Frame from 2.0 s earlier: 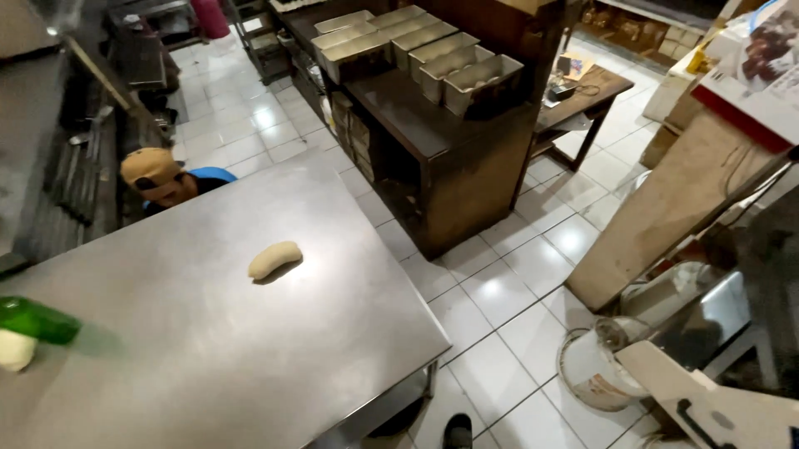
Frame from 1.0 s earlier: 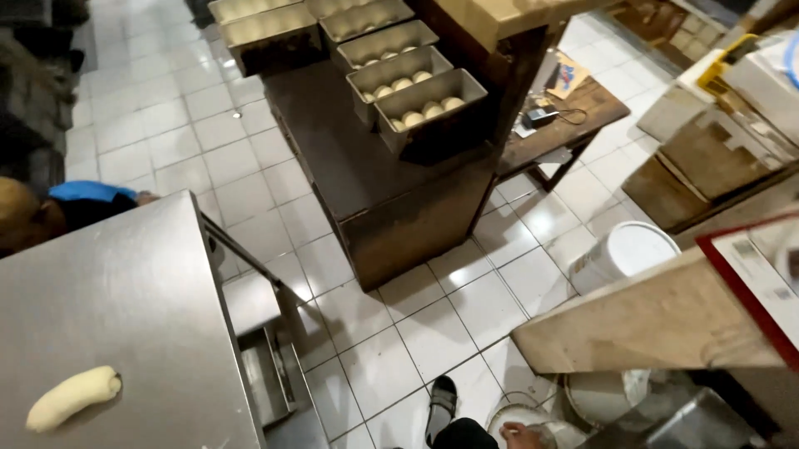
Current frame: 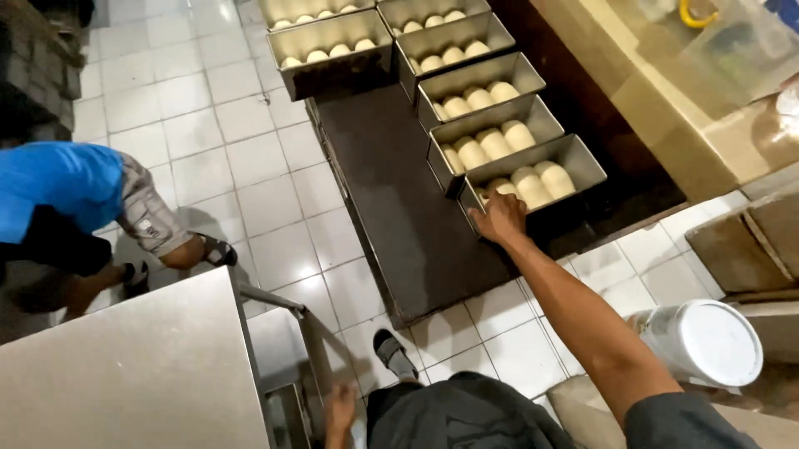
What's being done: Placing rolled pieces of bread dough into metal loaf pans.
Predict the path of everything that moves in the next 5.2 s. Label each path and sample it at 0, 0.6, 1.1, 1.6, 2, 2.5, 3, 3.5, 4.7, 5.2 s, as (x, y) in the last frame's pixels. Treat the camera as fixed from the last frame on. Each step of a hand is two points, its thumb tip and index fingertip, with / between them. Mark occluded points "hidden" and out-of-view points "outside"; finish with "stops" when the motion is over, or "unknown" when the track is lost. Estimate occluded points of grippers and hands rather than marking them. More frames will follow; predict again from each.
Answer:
metal loaf pan with four dough rolls: (534, 185) (479, 236) (447, 263) (452, 254) (467, 256) stops
left hand: (355, 381)/(348, 382) (451, 191)/(440, 174) (437, 224)/(430, 220) (434, 222)/(425, 221) (437, 224)/(430, 219) (438, 223)/(429, 221) (435, 224)/(427, 221) (437, 224)/(428, 222) (429, 223)/(419, 221) (428, 222)/(419, 223)
right hand: (472, 207)/(486, 194) (457, 270)/(456, 268) (496, 273)/(488, 270) (494, 254)/(493, 254) (440, 232)/(436, 233) (454, 240)/(458, 250) (463, 272)/(468, 279) (448, 252)/(450, 255) (472, 269)/(480, 273) (462, 276)/(453, 283)

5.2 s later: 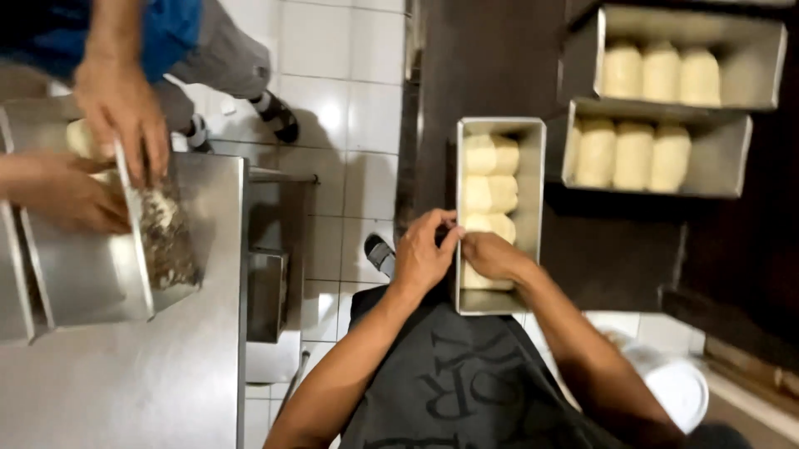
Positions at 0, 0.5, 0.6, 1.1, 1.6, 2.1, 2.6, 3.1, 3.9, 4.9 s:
metal loaf pan with four dough rolls: (499, 216) (499, 222) (498, 221) (496, 215) (506, 206) (504, 208) (510, 219) (499, 219) (456, 188) (495, 189)
left hand: (461, 223)/(452, 213) (461, 226)/(453, 214) (462, 229)/(453, 218) (460, 225)/(454, 215) (466, 226)/(458, 214) (466, 225)/(456, 215) (468, 233)/(458, 220) (459, 233)/(455, 210) (468, 162)/(485, 157) (459, 194)/(456, 181)
right hand: (469, 263)/(457, 261) (469, 185)/(459, 183) (465, 169)/(463, 160) (492, 191)/(500, 188) (490, 259)/(497, 258) (459, 279)/(455, 271) (472, 220)/(478, 214) (468, 182)/(468, 179) (510, 233)/(509, 242) (459, 174)/(462, 172)

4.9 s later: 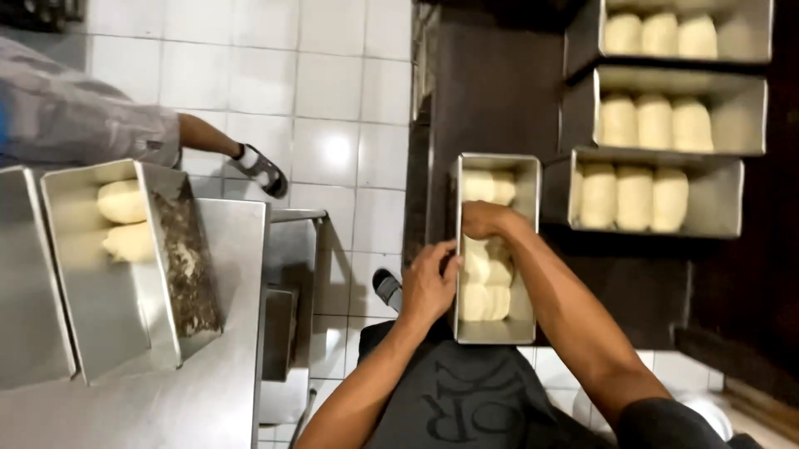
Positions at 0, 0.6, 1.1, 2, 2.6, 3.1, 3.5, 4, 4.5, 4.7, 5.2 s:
metal loaf pan with four dough rolls: (496, 248) (499, 246) (494, 239) (488, 234) (498, 243) (505, 233) (495, 241) (498, 236) (499, 250) (494, 243) (503, 250)
left hand: (463, 255)/(458, 241) (464, 255)/(459, 242) (459, 246)/(452, 233) (459, 250)/(453, 238) (458, 250)/(454, 238) (462, 248)/(456, 236) (461, 247)/(453, 235) (464, 245)/(455, 233) (460, 250)/(454, 239) (459, 257)/(452, 246) (522, 228)/(548, 201)
right hand: (461, 226)/(463, 223) (484, 209)/(485, 208) (483, 279)/(486, 277) (458, 243)/(463, 237) (464, 183)/(457, 181) (492, 237)/(500, 238) (487, 296)/(496, 296) (463, 281)/(460, 282) (457, 207)/(456, 201) (453, 172)/(448, 169) (471, 289)/(465, 283)

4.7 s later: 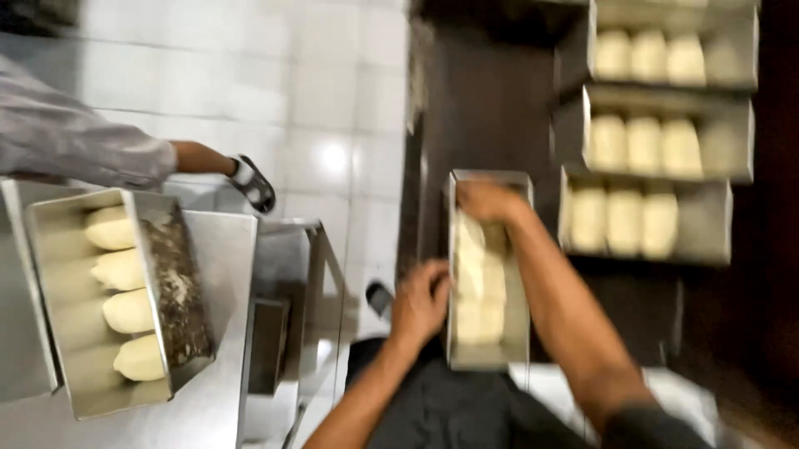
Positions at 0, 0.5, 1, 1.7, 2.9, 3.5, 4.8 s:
metal loaf pan with four dough rolls: (489, 269) (501, 272) (470, 257) (504, 267) (499, 266) stops
left hand: (454, 282)/(447, 271) (518, 254)/(545, 227) (464, 222)/(474, 217) (462, 281)/(458, 274) (458, 279)/(454, 273) (457, 281)/(450, 274) (455, 280)/(446, 271)
right hand: (452, 192)/(447, 188) (470, 310)/(464, 302) (473, 291)/(468, 288) (460, 218)/(458, 213) (481, 240)/(489, 240) (486, 327)/(488, 326) (463, 242)/(463, 242)

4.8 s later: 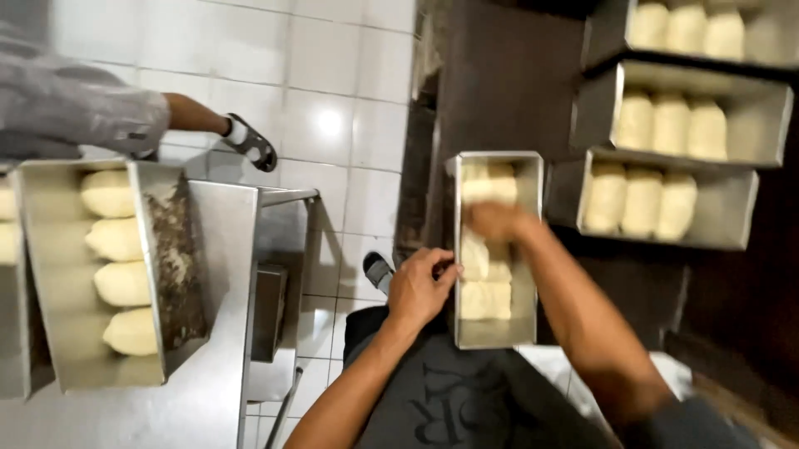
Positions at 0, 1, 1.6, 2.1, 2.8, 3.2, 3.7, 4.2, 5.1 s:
metal loaf pan with four dough rolls: (497, 249) (471, 247) (491, 263) (505, 250) (512, 252) (509, 250) (512, 251) (503, 258) (506, 237)
left hand: (457, 262)/(448, 253) (447, 217)/(435, 213) (452, 255)/(445, 259) (459, 255)/(454, 255) (469, 259)/(458, 260) (470, 263)/(459, 264) (472, 266)/(461, 264) (463, 274)/(453, 244) (466, 256)/(458, 236)
right hand: (464, 220)/(464, 220) (516, 244)/(510, 249) (493, 219)/(485, 212) (495, 224)/(492, 229) (488, 239)/(497, 245) (475, 313)/(471, 313) (469, 246)/(466, 238) (468, 202)/(466, 192) (506, 303)/(504, 306)

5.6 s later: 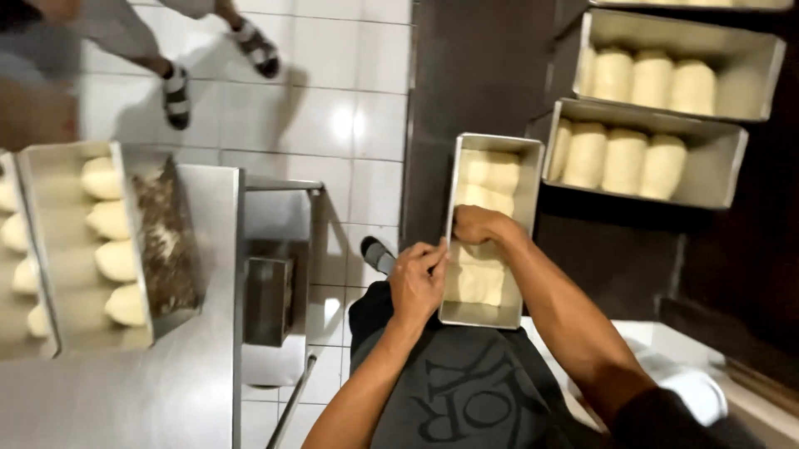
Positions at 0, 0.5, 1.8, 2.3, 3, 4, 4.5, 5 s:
metal loaf pan with four dough rolls: (491, 231) (480, 226) (484, 208) (484, 221) (484, 233) (423, 293) outside outside
left hand: (446, 252)/(448, 246) (440, 253)/(443, 250) (442, 242)/(439, 231) (447, 244)/(441, 235) (444, 255)/(440, 245) (389, 310)/(375, 309) outside outside
right hand: (460, 237)/(465, 238) (469, 185)/(474, 186) (476, 288)/(482, 289) (457, 259)/(455, 258) (464, 176)/(465, 177) (504, 202)/(502, 199) unknown

